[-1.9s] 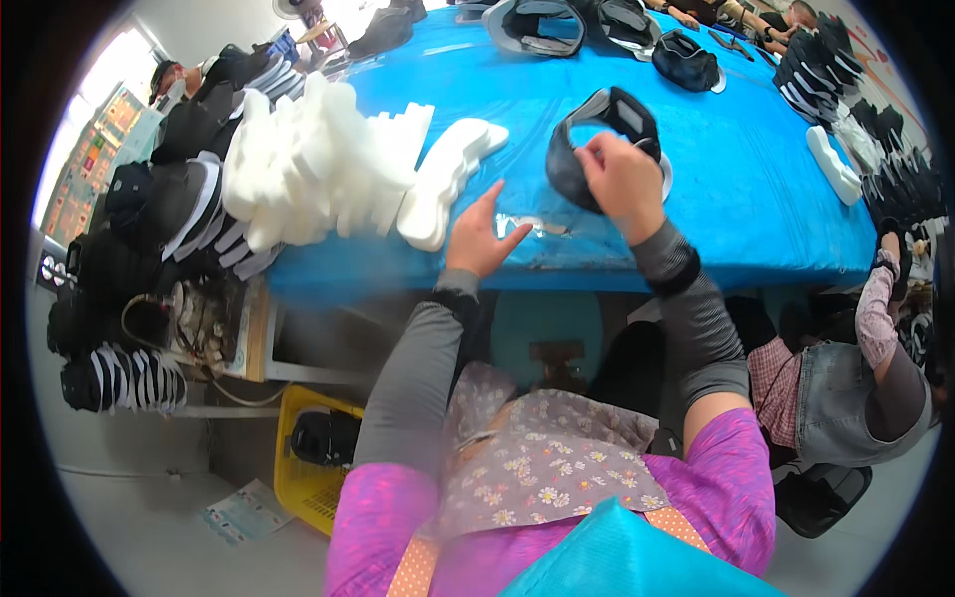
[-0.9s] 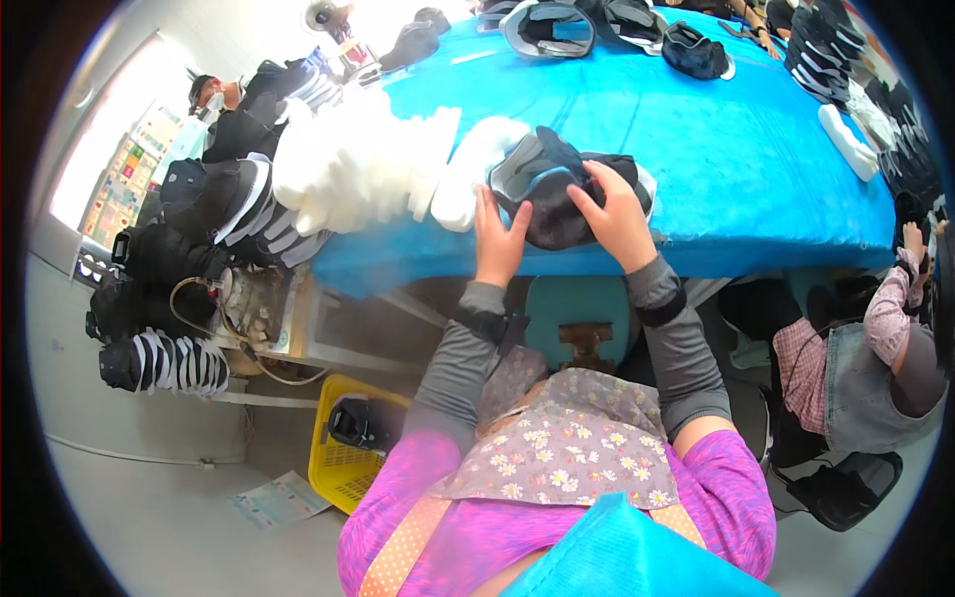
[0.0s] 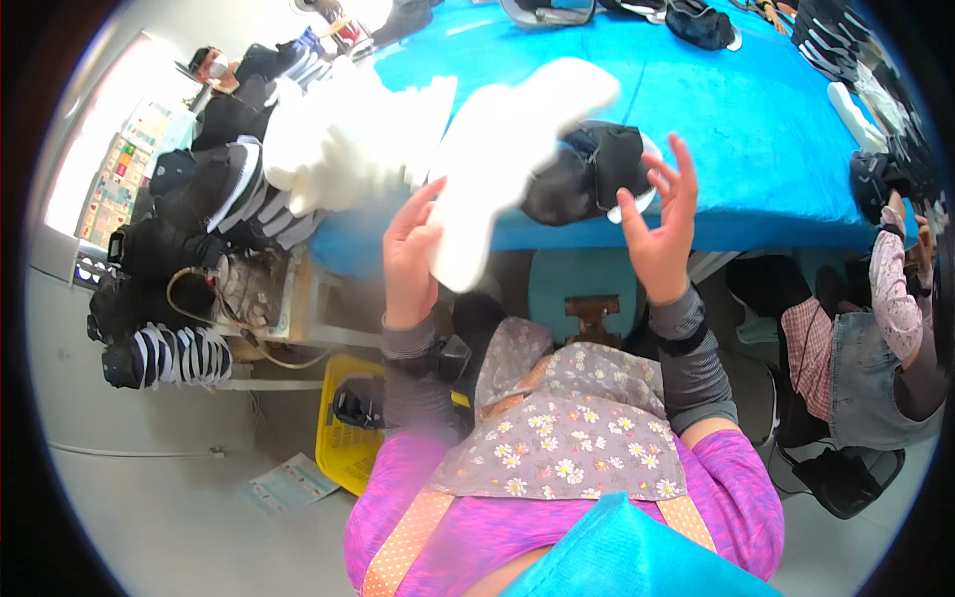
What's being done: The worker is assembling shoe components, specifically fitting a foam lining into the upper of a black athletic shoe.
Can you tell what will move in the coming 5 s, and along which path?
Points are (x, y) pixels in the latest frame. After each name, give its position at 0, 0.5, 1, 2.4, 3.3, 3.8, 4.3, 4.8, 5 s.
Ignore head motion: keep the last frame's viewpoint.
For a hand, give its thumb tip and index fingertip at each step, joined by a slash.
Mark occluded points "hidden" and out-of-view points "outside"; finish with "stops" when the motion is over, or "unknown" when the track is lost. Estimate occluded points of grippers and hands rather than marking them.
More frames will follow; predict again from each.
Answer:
black shoe upper: (594, 175) (594, 175) (594, 175) (594, 175) (569, 198) (579, 196) (573, 199) stops
white foam collar pad: (500, 152) (534, 206) (517, 285) (502, 265) (478, 128) (545, 136) (551, 180) stops
left hand: (435, 227)/(441, 179) (364, 280)/(395, 211) (510, 276)/(459, 201) (505, 317)/(480, 225) (527, 176)/(503, 154) (526, 199)/(499, 170) (537, 206)/(505, 167) stops
right hand: (622, 197)/(672, 142) (622, 248)/(624, 215) (597, 333)/(580, 291) (542, 249)/(552, 202) (517, 122)/(515, 91) (571, 143)/(561, 102) (584, 186)/(571, 154) stops

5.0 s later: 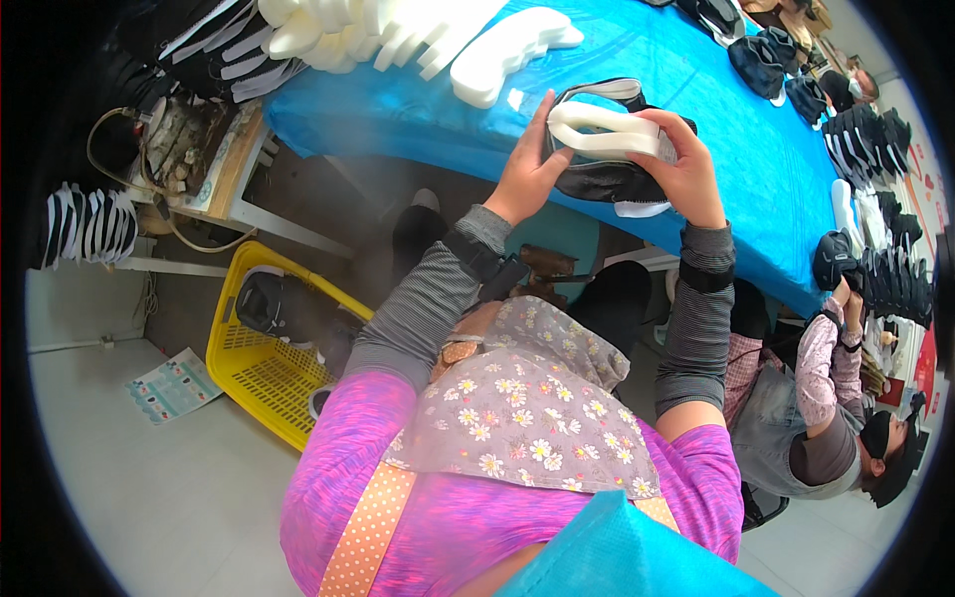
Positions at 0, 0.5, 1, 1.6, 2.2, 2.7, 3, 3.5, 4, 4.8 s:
black shoe upper: (612, 161) (619, 163) (635, 162) (641, 164) (640, 163) (633, 160) (635, 159) (641, 160) (643, 165) (648, 175)
white foam collar pad: (600, 130) (591, 132) (589, 118) (589, 104) (587, 99) (583, 95) (585, 96) (589, 94) stops
left hand: (570, 153)/(550, 94) (579, 119)/(553, 105) (571, 100)/(557, 85) (574, 93)/(576, 70) (597, 80)/(603, 67) (575, 101)/(583, 84) (545, 131)/(565, 105) (547, 131)/(564, 106) (570, 140)/(576, 111) (606, 137)/(601, 103)
right hand: (631, 153)/(637, 117) (621, 144)/(622, 109) (618, 131)/(627, 101) (610, 115)/(624, 91) (611, 107)/(623, 92) (611, 121)/(609, 101) (615, 129)/(605, 102) (612, 128)/(601, 109) (603, 123)/(594, 109) (603, 128)/(591, 112)

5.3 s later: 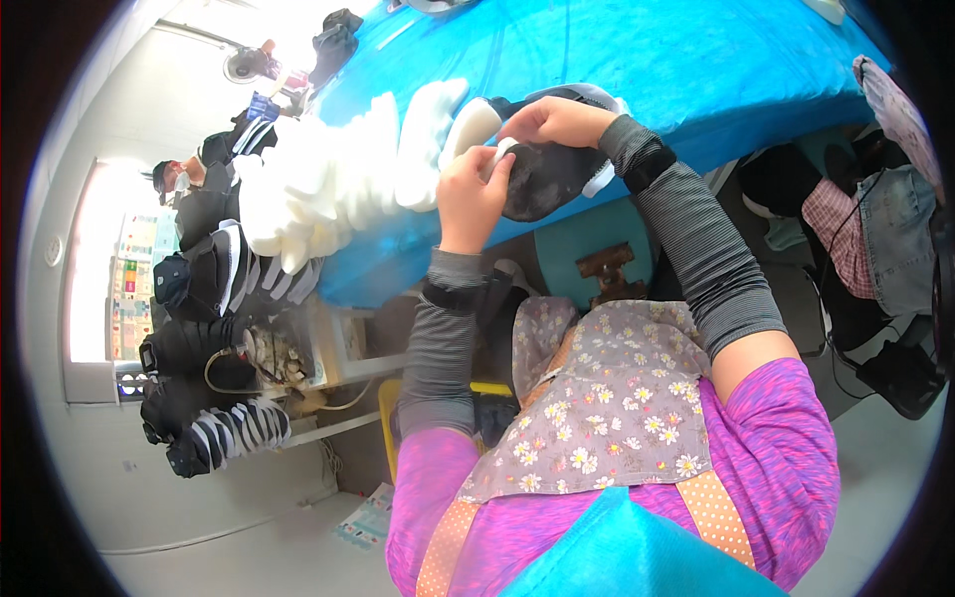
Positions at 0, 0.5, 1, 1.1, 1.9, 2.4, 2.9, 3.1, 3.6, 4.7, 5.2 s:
black shoe upper: (552, 161) (555, 159) (556, 138) (545, 145) (382, 170) (435, 175) (505, 192) (543, 208) (617, 257) (613, 237) (645, 214)
white foam collar pad: (475, 130) (471, 135) (484, 160) (484, 174) hidden hidden hidden (484, 265) hidden (611, 280) (577, 232)
left hand: (512, 160)/(495, 156) (534, 155)/(511, 147) (537, 210)/(520, 187) (539, 225)/(524, 191) (485, 213)/(394, 198) (414, 221)/(420, 208) (357, 267)/(383, 240) (345, 314)/(377, 278) (478, 242)/(499, 259) (454, 266)/(495, 266) (525, 243)/(513, 233)
right hand: (529, 141)/(501, 137) (520, 132)/(512, 130) (622, 76)/(626, 67) (606, 92)/(612, 88) (486, 205)/(490, 193) (517, 203)/(520, 195) (646, 157)/(626, 150) (731, 147)/(708, 131) (780, 189)/(754, 157) (792, 159)/(777, 136) (770, 130)/(741, 109)

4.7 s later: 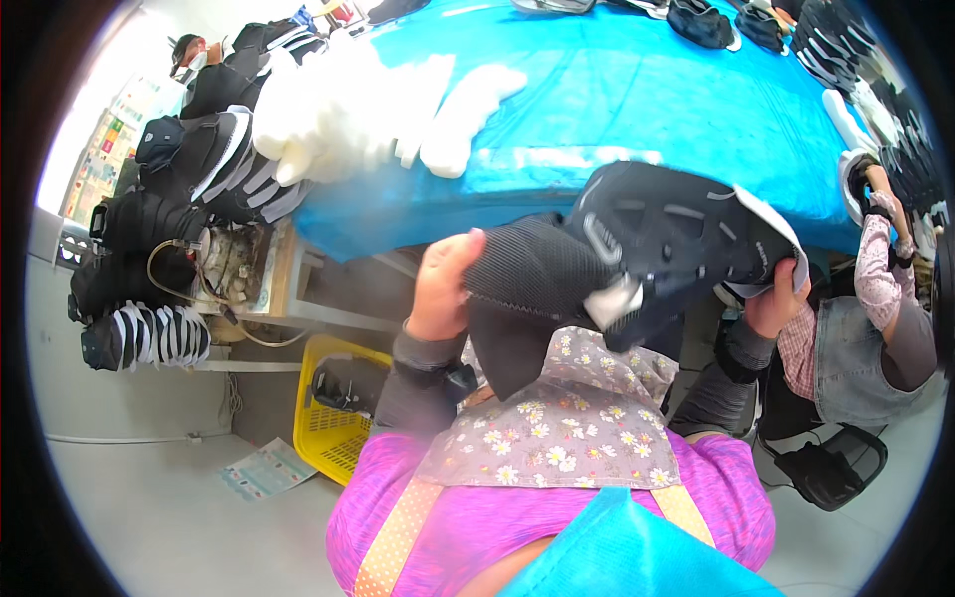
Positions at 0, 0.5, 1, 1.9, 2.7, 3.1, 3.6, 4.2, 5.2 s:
black shoe upper: (627, 266) (653, 258) (665, 243) (681, 201) (647, 251) (651, 290) (662, 242) (601, 276) (588, 289)
white foam collar pad: (612, 301) (587, 250) (603, 193) (616, 146) (578, 227) (592, 231) (623, 211) (564, 274) (558, 270)
left hand: (478, 235)/(515, 250) (549, 241)/(538, 229) (510, 222)/(514, 247) (528, 242)/(538, 246) (553, 295)/(587, 284) (571, 292)/(643, 345) (599, 241)/(659, 242) (564, 330)/(593, 319) (557, 310)/(572, 291)
right hand: (789, 259)/(782, 238) (776, 231)/(758, 205) (779, 218)/(761, 202) (767, 229)/(748, 211) (689, 270)/(670, 258) (673, 299)/(672, 263) (639, 304)/(654, 262) (627, 329)/(613, 310) (602, 321)/(605, 294)

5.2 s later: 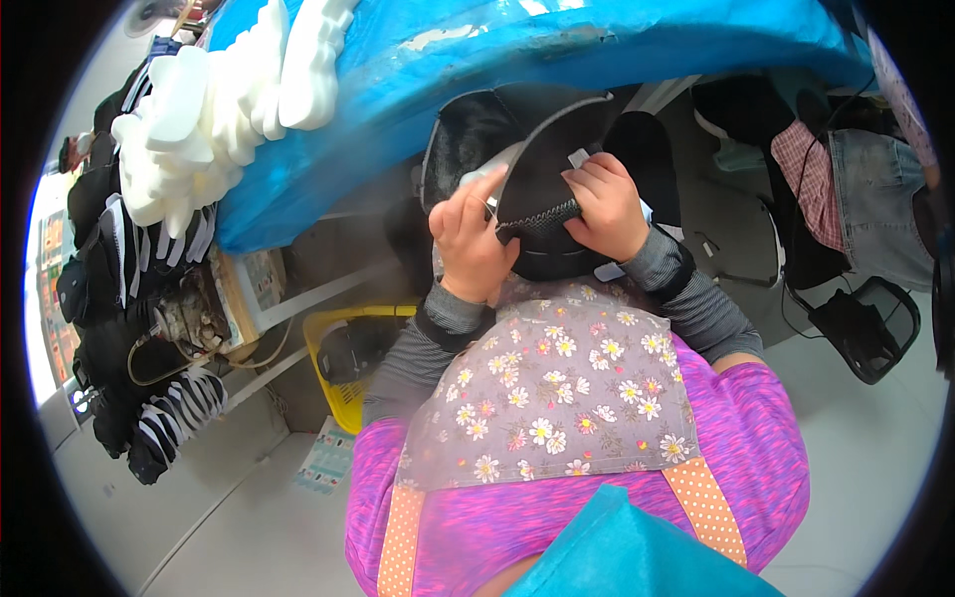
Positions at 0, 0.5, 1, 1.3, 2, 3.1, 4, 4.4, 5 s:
left hand: (506, 222)/(514, 195) (525, 170)/(516, 174) (527, 177)/(519, 169) (526, 178)/(522, 172) (530, 177)/(529, 172) (529, 178)/(529, 164) (541, 175)/(533, 168) stops
right hand: (570, 213)/(560, 182) (541, 174)/(546, 172) (539, 178)/(558, 186) (542, 178)/(562, 192) (537, 173)/(564, 187) (540, 173)/(560, 191) (546, 170)/(567, 190) (546, 165)/(566, 189) (546, 161)/(568, 188)

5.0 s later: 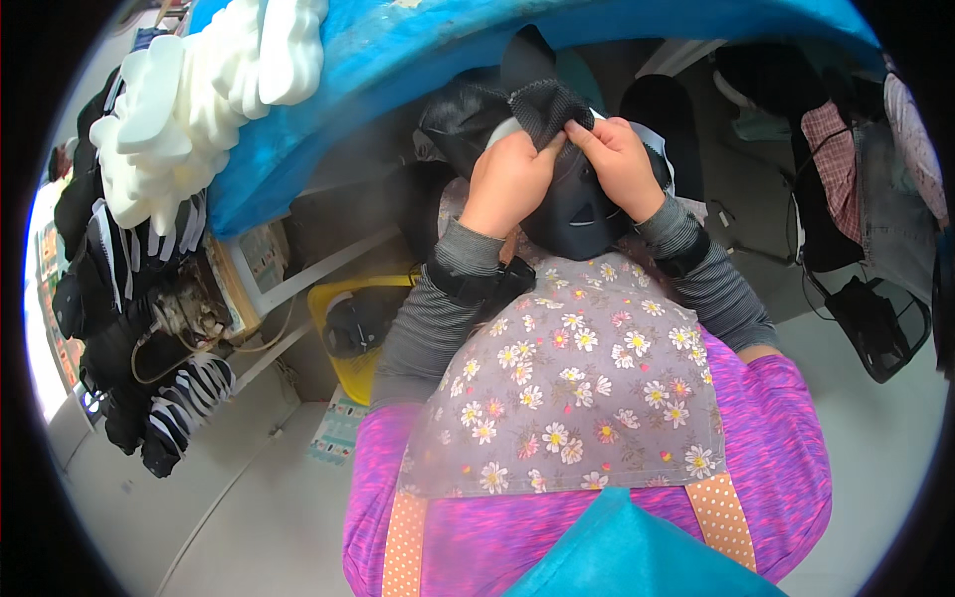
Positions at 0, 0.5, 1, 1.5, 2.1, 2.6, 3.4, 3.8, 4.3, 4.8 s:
black shoe upper: (552, 149) (547, 147) (541, 147) (544, 146) (552, 157) (558, 158) (540, 169) (544, 158) (539, 163) (538, 114)
left hand: (559, 139)/(548, 139) (548, 148)/(541, 142) (545, 150)/(547, 140) (546, 151)/(543, 138) (559, 138)/(557, 143) (550, 162)/(558, 168) (529, 194)/(526, 180) (472, 165)/(469, 170) (527, 236)/(529, 219) (510, 117)/(497, 118)
right hand: (564, 130)/(588, 160) (560, 140)/(587, 164) (555, 141)/(581, 165) (556, 141)/(582, 164) (566, 109)/(575, 102) (627, 209)/(622, 222) (619, 195)/(580, 175) (615, 189)/(587, 171) (637, 201)/(598, 189) (611, 206)/(579, 151)

